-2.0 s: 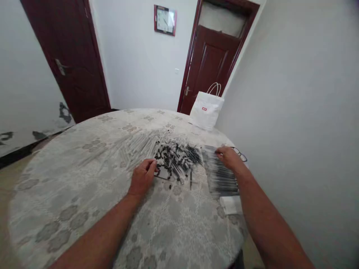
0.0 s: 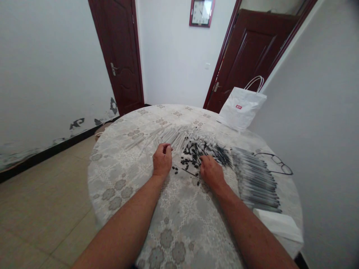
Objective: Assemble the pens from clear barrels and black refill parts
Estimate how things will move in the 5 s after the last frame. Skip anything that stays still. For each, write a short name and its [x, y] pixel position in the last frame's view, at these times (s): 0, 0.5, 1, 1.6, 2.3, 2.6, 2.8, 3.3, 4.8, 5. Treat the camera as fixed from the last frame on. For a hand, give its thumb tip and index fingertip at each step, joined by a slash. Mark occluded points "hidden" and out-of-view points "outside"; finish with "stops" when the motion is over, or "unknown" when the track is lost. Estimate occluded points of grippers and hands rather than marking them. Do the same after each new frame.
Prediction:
clear pen barrel: hidden hidden [178, 163] [184, 153] [187, 154] [185, 153] [184, 152] [185, 153] [178, 152] [178, 153]
thin black pen refill: hidden [203, 158] [207, 156] [213, 154] [212, 153] [207, 153] [206, 154] [206, 154] hidden hidden
left hand: [169, 147]/[170, 145] [170, 162]/[171, 161] [183, 157]/[183, 153] [181, 152]/[185, 151] [181, 152]/[186, 152] [179, 151]/[185, 151] stops
right hand: [203, 163]/[201, 159] [204, 160]/[200, 156] [205, 158]/[204, 156] [208, 156]/[210, 155] [208, 154]/[208, 154] [204, 156]/[203, 153] [204, 156]/[203, 154] [204, 156]/[203, 155] [200, 185]/[198, 185] [197, 181]/[196, 181]

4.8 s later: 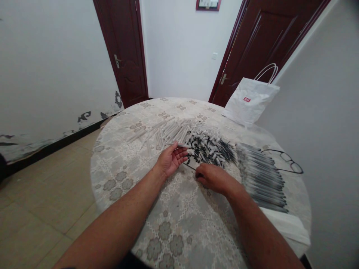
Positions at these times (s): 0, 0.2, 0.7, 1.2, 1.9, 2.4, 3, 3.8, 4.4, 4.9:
clear pen barrel: [179, 146] [179, 147] [182, 148] [184, 148] [186, 151] stops
small black pen tip: hidden [195, 172] [198, 150] [197, 151] [199, 154] stops
left hand: [177, 144]/[183, 146] [179, 145]/[183, 147] [182, 148]/[186, 148] [183, 148]/[187, 148] [187, 150]/[191, 151] stops
right hand: [201, 180]/[198, 180] [198, 176]/[197, 176] [201, 152]/[200, 150] [200, 152]/[198, 150] [203, 151]/[198, 159] [199, 155]/[199, 155] [200, 157]/[199, 158] [201, 155]/[197, 164] stops

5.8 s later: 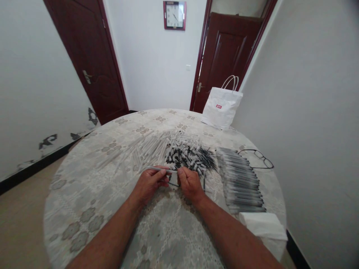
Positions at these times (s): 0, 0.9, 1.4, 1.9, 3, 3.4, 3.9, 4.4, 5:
clear pen barrel: [165, 170] [182, 168] [228, 160] hidden hidden hidden hidden hidden hidden
clear pen barrel: hidden hidden hidden [187, 166] [191, 161] [190, 160] [189, 161] [186, 165] [178, 171]
thin black pen refill: [173, 185] [173, 185] [173, 185] [173, 185] [171, 183] [171, 177] [171, 166] [166, 165] [170, 169]
left hand: [167, 171]/[170, 170] [169, 172]/[171, 170] [165, 168]/[165, 167] [165, 173]/[168, 168] [190, 201]/[190, 201] [184, 190]/[184, 190] [172, 170]/[173, 166] [165, 168]/[168, 163] [167, 169]/[168, 165]
right hand: [180, 170]/[180, 181] [192, 174]/[193, 174] [231, 164]/[229, 163] [193, 172]/[191, 169] [197, 168]/[194, 163] [196, 169]/[193, 164] [195, 170]/[192, 166] [194, 172]/[191, 168] [190, 177]/[186, 173]

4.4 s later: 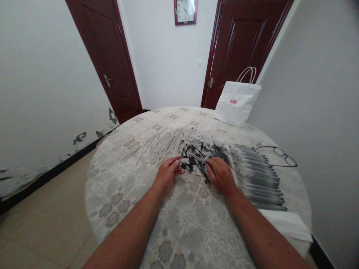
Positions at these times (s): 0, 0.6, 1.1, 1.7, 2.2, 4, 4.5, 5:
clear pen barrel: [200, 159] [191, 165] [186, 166] [187, 167] [217, 159] hidden hidden hidden
left hand: [180, 161]/[182, 157] [182, 162]/[182, 159] [178, 159]/[180, 158] [180, 160]/[182, 158] [180, 164]/[183, 166] unknown
right hand: [207, 167]/[204, 162] [203, 171]/[199, 167] [197, 175]/[196, 174] [196, 175]/[194, 174] [221, 161]/[220, 161] [175, 150]/[175, 150] [176, 160]/[176, 160] [208, 162]/[207, 162]

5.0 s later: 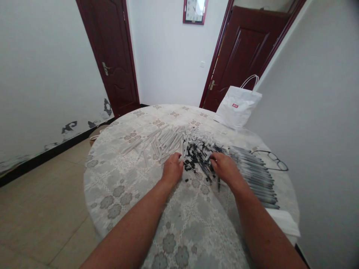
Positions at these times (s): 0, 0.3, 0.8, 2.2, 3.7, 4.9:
clear pen barrel: hidden hidden hidden [183, 149] [189, 155] [191, 156]
thin black pen refill: hidden hidden hidden [207, 164] [215, 156] [214, 160]
left hand: [182, 162]/[182, 158] [183, 165]/[182, 162] [181, 161]/[182, 156] [182, 160]/[178, 157] [181, 151]/[180, 154] [183, 152]/[183, 154]
right hand: [211, 161]/[209, 160] [196, 175]/[198, 172] [199, 173]/[197, 172] [207, 166]/[205, 165] [216, 158]/[214, 158] [210, 160]/[209, 158]

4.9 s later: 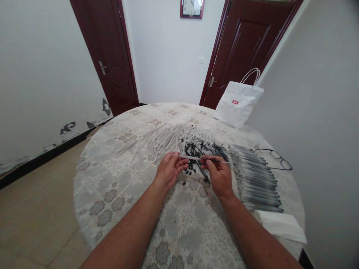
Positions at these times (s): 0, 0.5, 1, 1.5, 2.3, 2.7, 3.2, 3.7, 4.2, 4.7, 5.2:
clear pen barrel: [188, 157] [185, 160] [182, 158] [166, 149] [170, 152] [182, 158] stops
thin black pen refill: [212, 161] [201, 162] hidden hidden hidden hidden hidden hidden hidden hidden hidden
small black pen tip: hidden hidden hidden hidden [191, 171] [196, 162] stops
left hand: [179, 153]/[179, 155] [188, 159]/[189, 159] [183, 155]/[186, 158] [161, 147]/[165, 149] [175, 150]/[176, 153] [186, 158]/[186, 158] stops
right hand: [208, 161]/[207, 159] [221, 160]/[212, 156] [210, 160]/[206, 154] [195, 172]/[189, 169] [192, 172]/[192, 172] [200, 166]/[199, 162] stops

